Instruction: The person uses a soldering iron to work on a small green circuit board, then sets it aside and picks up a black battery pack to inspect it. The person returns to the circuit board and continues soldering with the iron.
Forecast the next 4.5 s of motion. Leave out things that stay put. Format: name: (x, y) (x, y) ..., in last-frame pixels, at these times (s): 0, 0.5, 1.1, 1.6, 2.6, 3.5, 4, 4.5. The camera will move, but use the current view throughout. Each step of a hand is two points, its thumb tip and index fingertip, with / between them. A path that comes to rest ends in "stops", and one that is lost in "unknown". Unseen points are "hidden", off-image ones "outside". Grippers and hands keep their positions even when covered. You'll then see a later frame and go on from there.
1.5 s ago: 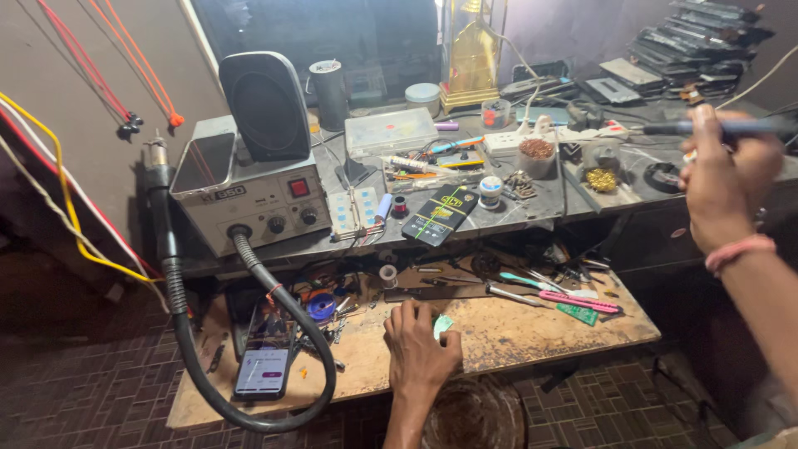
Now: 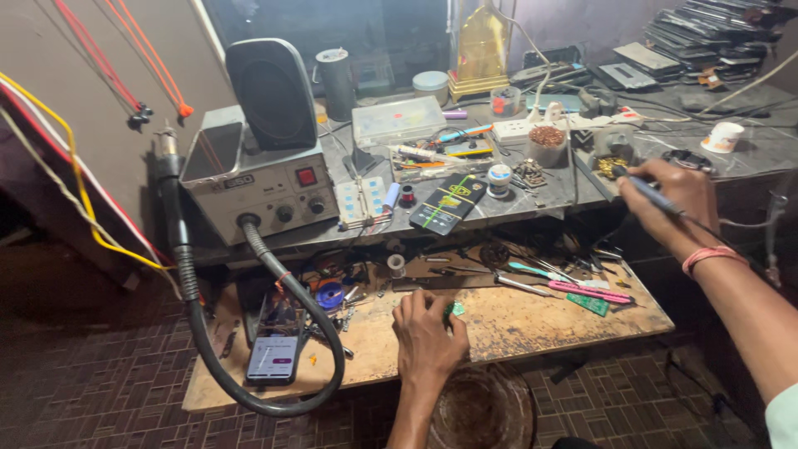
blue-grey soldering iron: (648, 192) (670, 179) (621, 289) (541, 297) (522, 306) (520, 305) stops
left hand: (451, 318)/(446, 302) (451, 317)/(447, 301) (450, 317)/(446, 302) (451, 316)/(437, 302) (432, 305)/(435, 291) (446, 317)/(437, 304) stops
right hand: (622, 182)/(633, 174) (644, 165)/(643, 169) (608, 262)/(591, 247) (499, 286)/(490, 275) (480, 304)/(478, 298) (475, 303)/(479, 304) (470, 311)/(470, 307) (469, 305)/(473, 305)

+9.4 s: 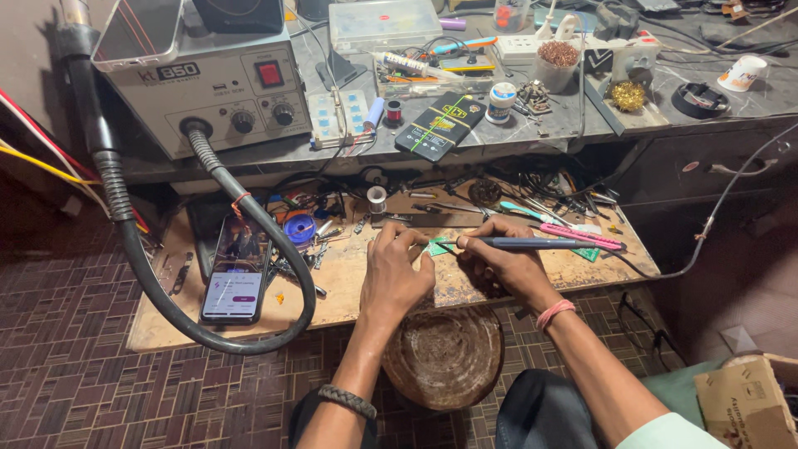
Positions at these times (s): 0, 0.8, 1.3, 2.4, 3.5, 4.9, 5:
blue-grey soldering iron: (509, 242) (506, 246) (507, 249) (507, 248) (532, 226) (512, 243) (513, 244)
right hand: (464, 241)/(471, 246) (463, 248)/(463, 241) (465, 251)/(465, 243) (462, 247)/(464, 243) (520, 215)/(504, 202) (473, 242)/(466, 240) (472, 243)/(466, 242)

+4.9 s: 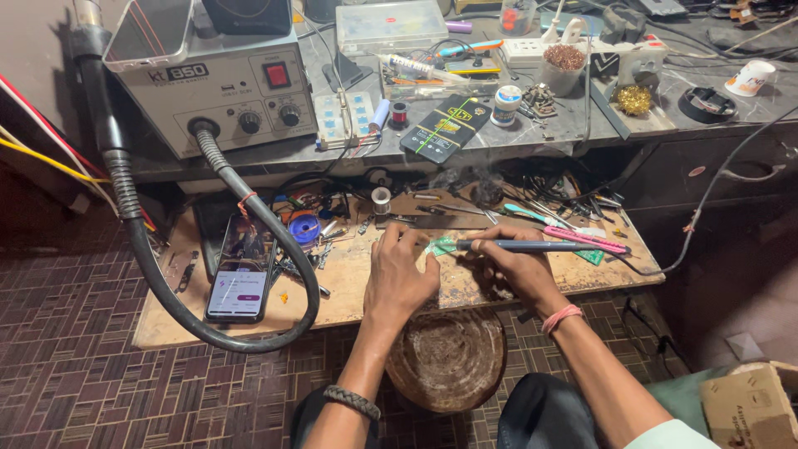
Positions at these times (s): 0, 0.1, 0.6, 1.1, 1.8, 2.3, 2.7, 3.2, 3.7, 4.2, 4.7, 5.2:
blue-grey soldering iron: (516, 246) (517, 247) (527, 245) (550, 244) (550, 249) (547, 248) (547, 248) (550, 246) (547, 247) (538, 242) (543, 244) (551, 244)
small green circuit board: (441, 246) (442, 246) (446, 247) (455, 235) stops
left hand: (429, 257)/(424, 240) (431, 256)/(423, 238) (432, 257)/(424, 237) (469, 226)/(458, 224) (474, 200)/(462, 199) (479, 200)/(474, 200) (476, 201)/(472, 200) (483, 199)/(467, 200) (482, 201)/(471, 200) (485, 204)/(475, 203) stops
right hand: (477, 245)/(470, 242) (476, 246)/(470, 245) (499, 235)/(493, 234) (538, 210)/(533, 200) (535, 213)/(529, 205) (532, 212)/(527, 206) (532, 212)/(528, 206) (535, 212)/(530, 206) (533, 212)/(529, 206) (527, 205)/(539, 191) (538, 203)/(552, 195) (550, 203)/(555, 197)

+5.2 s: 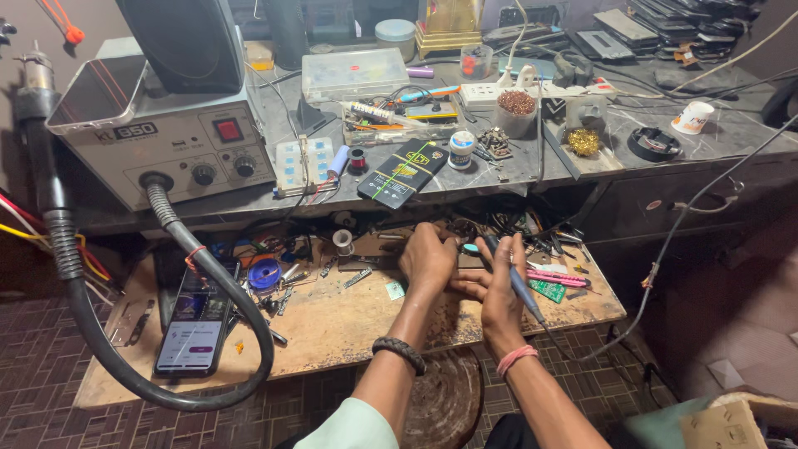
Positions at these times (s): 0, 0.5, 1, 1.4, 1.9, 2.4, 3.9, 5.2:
blue-grey soldering iron: (516, 282) (514, 282) (514, 283) (515, 281) (518, 280) (504, 278) (472, 295) (470, 292)
small silver metal blade: hidden hidden hidden hidden (453, 241) hidden (390, 291) (389, 293)
left hand: (455, 238)/(446, 238) (457, 240)/(449, 239) (457, 239)/(455, 241) (454, 234)/(447, 234) (444, 239)/(447, 240) (386, 282)/(385, 279) (378, 301)/(380, 295) (383, 292)/(384, 287)
right hand: (510, 243)/(519, 233) (508, 243)/(518, 232) (507, 242)/(517, 233) (510, 241)/(520, 233) (514, 244)/(518, 234) (495, 246)/(479, 236) (431, 290)/(421, 281) (435, 287)/(424, 281)

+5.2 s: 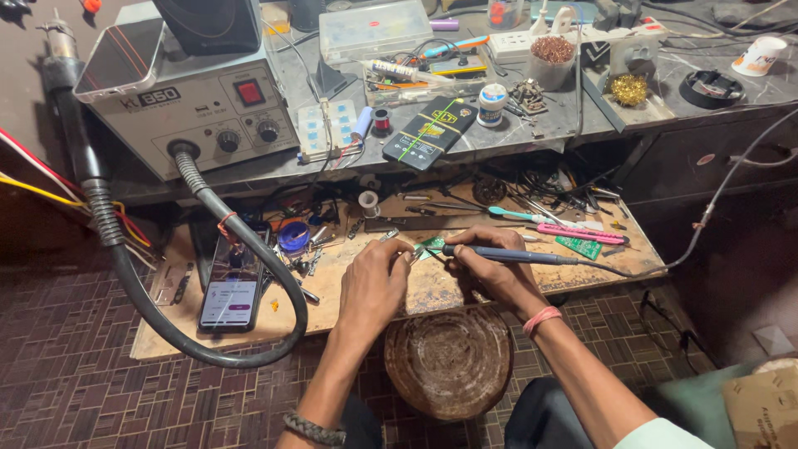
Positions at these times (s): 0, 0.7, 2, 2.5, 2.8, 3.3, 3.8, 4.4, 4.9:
blue-grey soldering iron: (496, 254) (497, 253) (502, 250) (529, 241) (535, 240) (521, 243) (526, 240) (531, 237) (525, 236)
left hand: (406, 255)/(407, 250) (403, 259)/(405, 254) (394, 249)/(392, 249) (442, 257)/(423, 238) (451, 254)/(448, 236) (436, 267)/(432, 249) (428, 263)/(430, 251) stops
right hand: (460, 250)/(448, 244) (460, 249)/(447, 246) (458, 247)/(448, 241) (498, 229)/(488, 223) (507, 224)/(497, 217) (484, 235)/(475, 229) (478, 233)/(478, 223) (485, 234)/(480, 224) (484, 241)/(479, 223)

